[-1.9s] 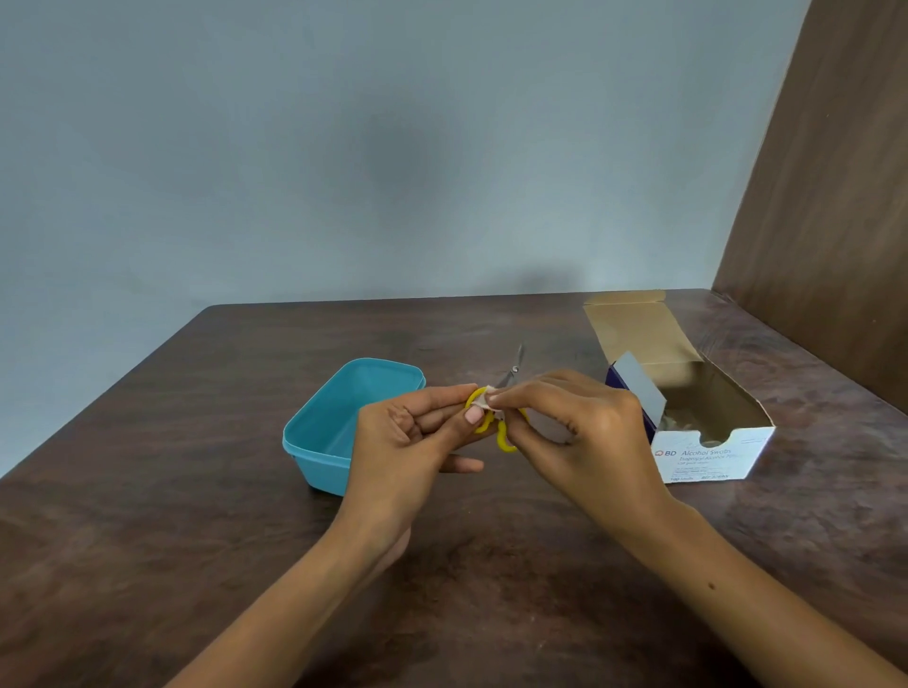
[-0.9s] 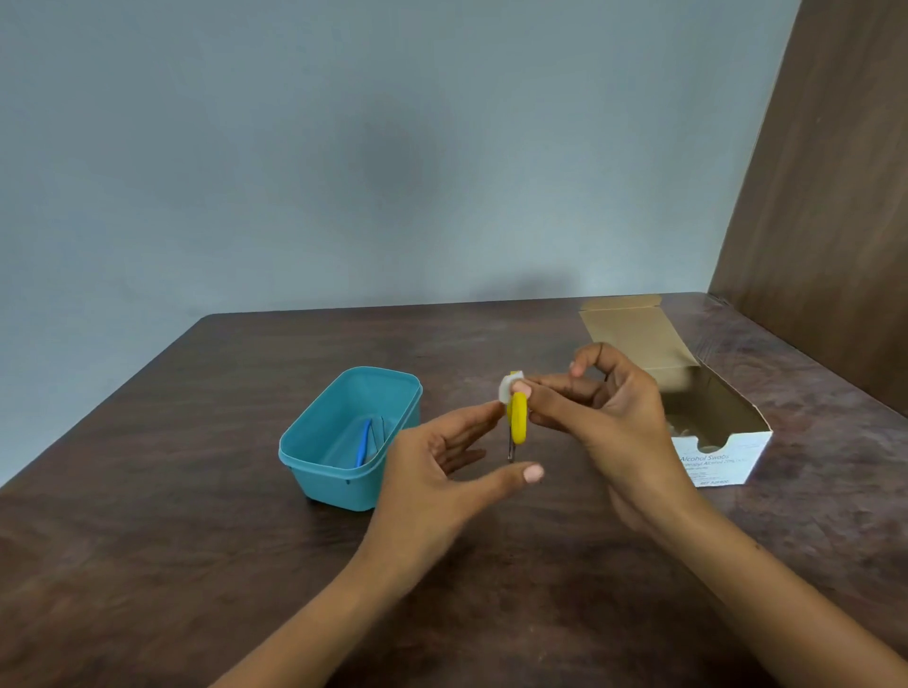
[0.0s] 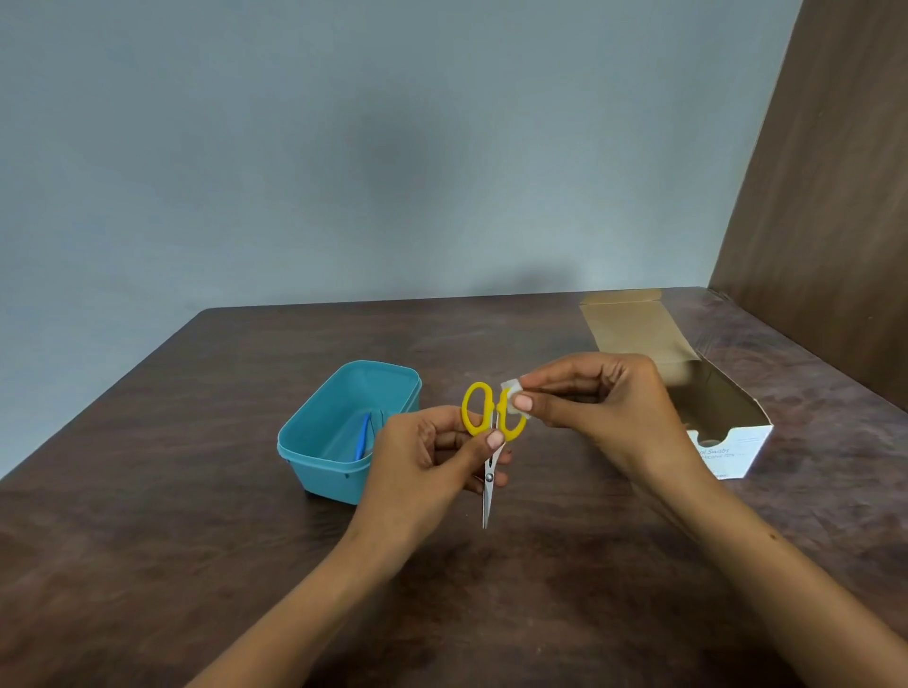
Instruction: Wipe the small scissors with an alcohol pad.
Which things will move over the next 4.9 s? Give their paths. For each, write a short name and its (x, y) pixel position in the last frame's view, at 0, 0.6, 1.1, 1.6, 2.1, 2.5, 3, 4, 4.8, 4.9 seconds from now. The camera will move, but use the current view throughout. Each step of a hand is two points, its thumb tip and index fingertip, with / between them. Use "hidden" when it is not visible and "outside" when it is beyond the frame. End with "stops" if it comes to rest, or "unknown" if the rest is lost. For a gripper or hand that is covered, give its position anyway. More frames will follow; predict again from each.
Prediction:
small yellow-handled scissors: (492, 437) (499, 440) (492, 436) (490, 425) (484, 423) (486, 420) (488, 447) (498, 448) (512, 481) (513, 481)
white alcohol pad: (512, 392) (528, 398) (520, 392) (512, 395) (513, 391) (522, 387) (524, 420) (505, 391) (503, 456) (504, 454)
left hand: (500, 435)/(510, 427) (504, 436)/(521, 426) (499, 430)/(517, 421) (493, 419)/(516, 418) (491, 421)/(507, 408) (496, 432)/(507, 408) (488, 454)/(507, 441) (490, 458)/(494, 454) (503, 475)/(508, 458) (503, 473)/(508, 458)
right hand: (515, 403)/(518, 383) (530, 405)/(520, 394) (524, 398)/(519, 393) (514, 427)/(524, 399) (513, 417)/(512, 390) (524, 398)/(517, 390) (517, 441)/(523, 423) (522, 393)/(507, 386) (511, 468)/(507, 449) (512, 465)/(508, 449)

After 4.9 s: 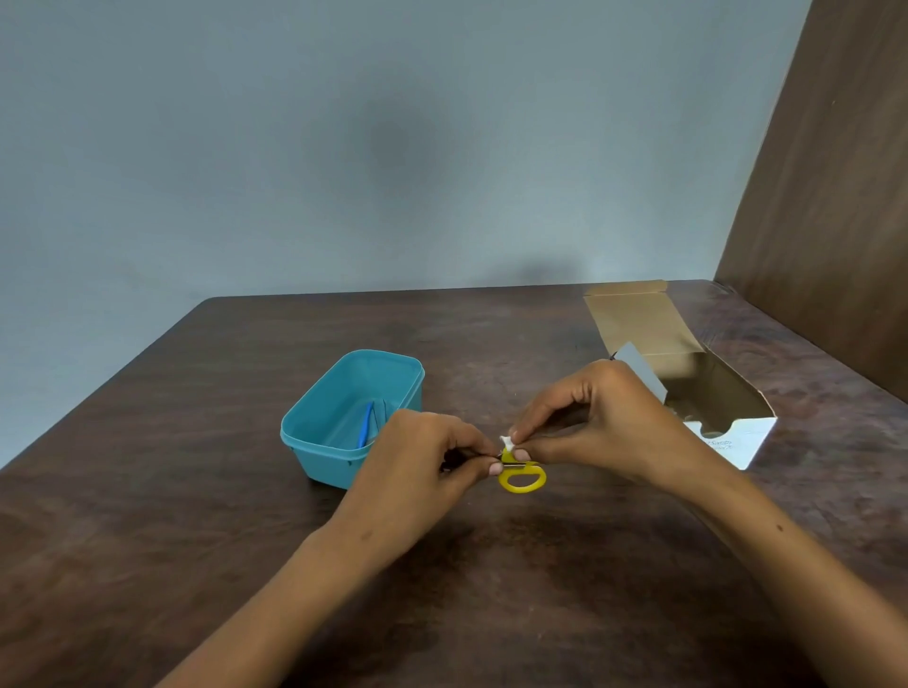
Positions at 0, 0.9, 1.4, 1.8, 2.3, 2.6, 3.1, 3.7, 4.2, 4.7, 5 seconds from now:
small yellow-handled scissors: (515, 470) (510, 460) (506, 446) (500, 435) (512, 417) (518, 408) (509, 398) (513, 439) (491, 414) (482, 402) (482, 395)
white alcohol pad: (506, 443) (527, 430) (526, 419) (526, 409) (525, 396) (526, 373) (520, 359) (519, 392) (504, 387) (477, 427) (476, 423)
left hand: (506, 462)/(511, 446) (500, 456)/(501, 455) (497, 442)/(495, 444) (489, 434)/(485, 431) (498, 412)/(495, 400) (493, 416)/(501, 404) (488, 411)/(497, 401) (519, 465)/(514, 451) (504, 443)/(503, 414) (495, 449)/(495, 396) (488, 444)/(492, 388)
right hand: (515, 454)/(511, 437) (508, 445)/(509, 438) (511, 442)/(508, 427) (505, 437)/(508, 421) (547, 405)/(521, 382) (554, 381)/(531, 370) (546, 369)/(537, 364) (522, 403)/(518, 386) (511, 388)/(503, 377) (489, 433)/(474, 419) (488, 425)/(473, 415)

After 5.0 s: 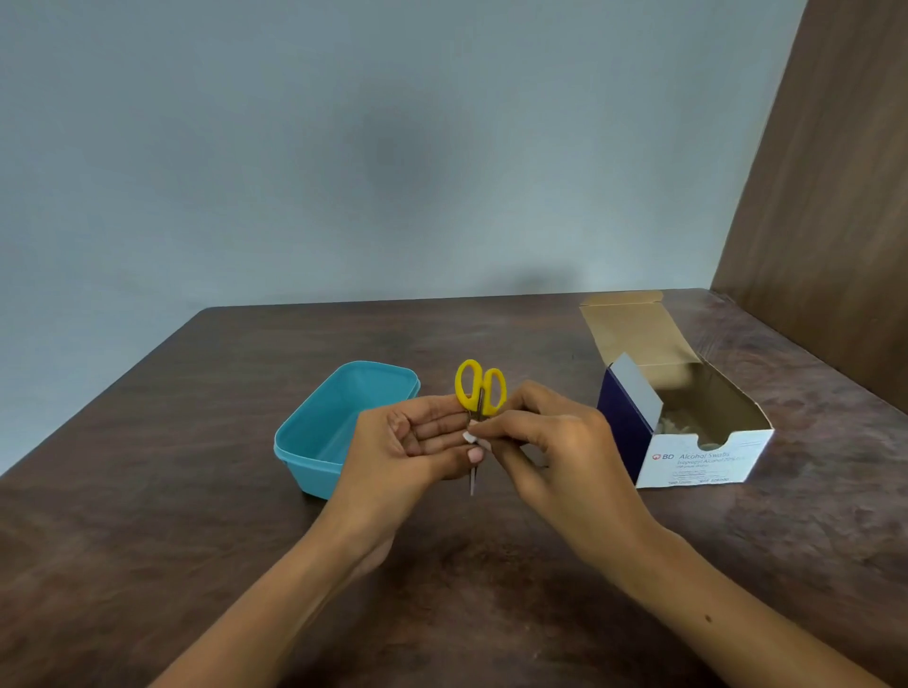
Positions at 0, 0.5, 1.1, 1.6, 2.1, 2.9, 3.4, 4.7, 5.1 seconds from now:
small yellow-handled scissors: (477, 409) (477, 397) (478, 398) (486, 404) (509, 420) (490, 435) (489, 438) (488, 442) (481, 439)
white alcohol pad: (471, 437) (471, 425) (477, 428) (485, 417) (524, 389) (527, 386) (519, 390) (529, 394) (484, 414)
left hand: (483, 458)/(487, 402) (482, 451)/(480, 390) (484, 448)/(479, 386) (485, 441)/(500, 400) (506, 445)/(470, 431) (505, 454)/(495, 431) (498, 450)/(493, 431) stops
right hand: (483, 438)/(468, 428) (488, 426)/(474, 406) (485, 426)/(475, 414) (496, 428)/(480, 407) (520, 408)/(522, 395) (524, 397)/(523, 380) (529, 387)/(519, 382) (529, 394)/(526, 383) (497, 422)/(481, 411)

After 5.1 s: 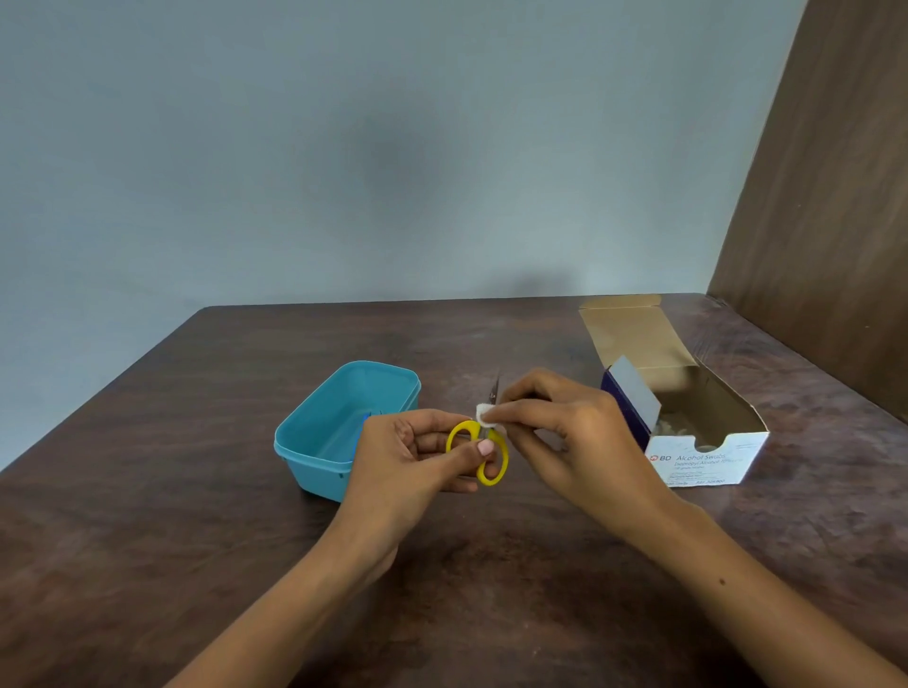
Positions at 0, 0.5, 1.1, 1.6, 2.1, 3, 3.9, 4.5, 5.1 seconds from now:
small yellow-handled scissors: (482, 438) (482, 442) (483, 446) (491, 446) (496, 455) (494, 461) (495, 460) (496, 450) (490, 447)
white alcohol pad: (485, 414) (487, 420) (498, 405) (507, 395) (504, 396) (504, 404) (511, 391) (525, 381) (540, 381)
left hand: (494, 446)/(489, 429) (491, 448)/(488, 434) (490, 445)/(491, 439) (494, 450)/(497, 440) (503, 467)/(495, 452) (500, 468)/(488, 459) (499, 474)/(487, 463) (498, 459)/(493, 451) (521, 495)/(487, 436)
right hand: (497, 422)/(481, 411) (501, 426)/(484, 416) (509, 411)/(496, 398) (513, 399)/(504, 389) (515, 402)/(502, 388) (509, 407)/(502, 401) (532, 389)/(517, 379) (535, 384)/(531, 374) (533, 390)/(538, 392)

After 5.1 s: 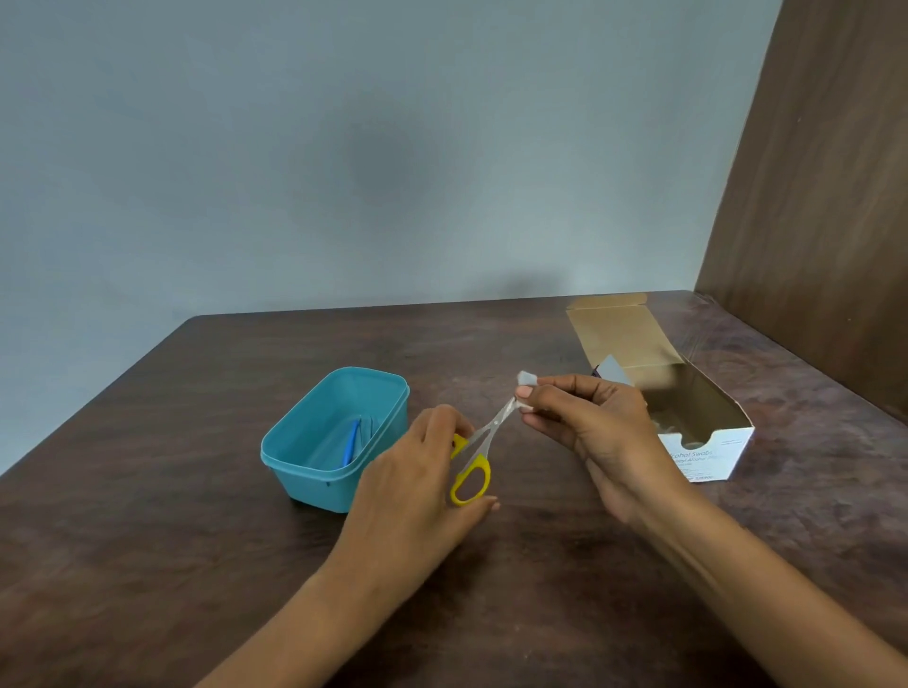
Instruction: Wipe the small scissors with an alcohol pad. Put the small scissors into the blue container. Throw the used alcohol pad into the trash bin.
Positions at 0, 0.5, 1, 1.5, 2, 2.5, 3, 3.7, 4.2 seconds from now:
small yellow-handled scissors: (478, 451) (476, 433) (472, 433) (470, 432) (472, 432) (356, 371) (348, 418) hidden hidden
white alcohol pad: (526, 383) (547, 349) (511, 384) (499, 390) (521, 383) (489, 406) (486, 415) (490, 411) (491, 421)
left hand: (510, 498)/(474, 439) (475, 413)/(495, 431) (459, 404)/(494, 428) (454, 403)/(490, 430) (456, 406)/(494, 433) (367, 376)/(373, 370) (385, 405)/(367, 391) (423, 395)/(413, 364) (438, 415)/(443, 385)
right hand: (520, 392)/(525, 394) (547, 360)/(548, 350) (520, 390)/(509, 375) (507, 400)/(499, 388) (534, 386)/(524, 375) (496, 408)/(490, 391) (493, 415)/(485, 396) (498, 415)/(487, 399) (500, 417)/(491, 402)

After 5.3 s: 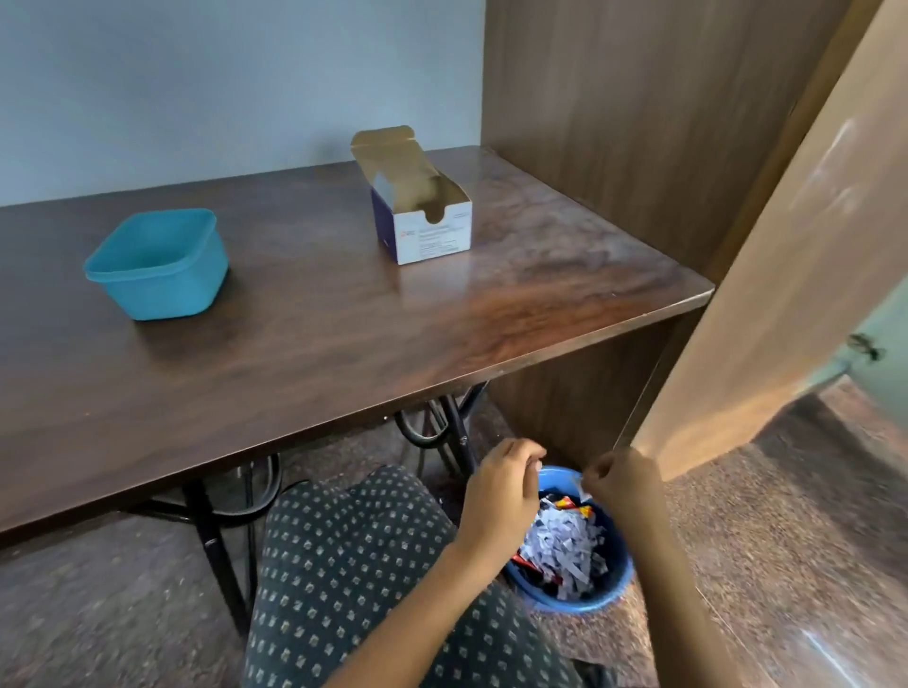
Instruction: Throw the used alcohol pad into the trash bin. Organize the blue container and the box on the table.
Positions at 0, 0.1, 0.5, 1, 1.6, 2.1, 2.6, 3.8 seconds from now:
open cardboard box of alcohol swabs: (417, 209) (417, 209) (417, 209) (417, 209) (417, 209) (417, 209) (421, 211) (375, 207)
left hand: (534, 458)/(543, 451) (541, 464)/(547, 459) (540, 460)/(545, 454) (538, 442)/(545, 427) (297, 311)/(307, 281) (189, 289)/(147, 221) (196, 270)/(195, 215) (219, 242)/(206, 201)
right hand: (592, 479)/(583, 479) (592, 480)/(586, 477) (600, 487)/(601, 489) (584, 456)/(594, 458) (411, 272)/(408, 269) (343, 249)/(331, 201) (387, 235)/(365, 187) (325, 240)/(322, 186)

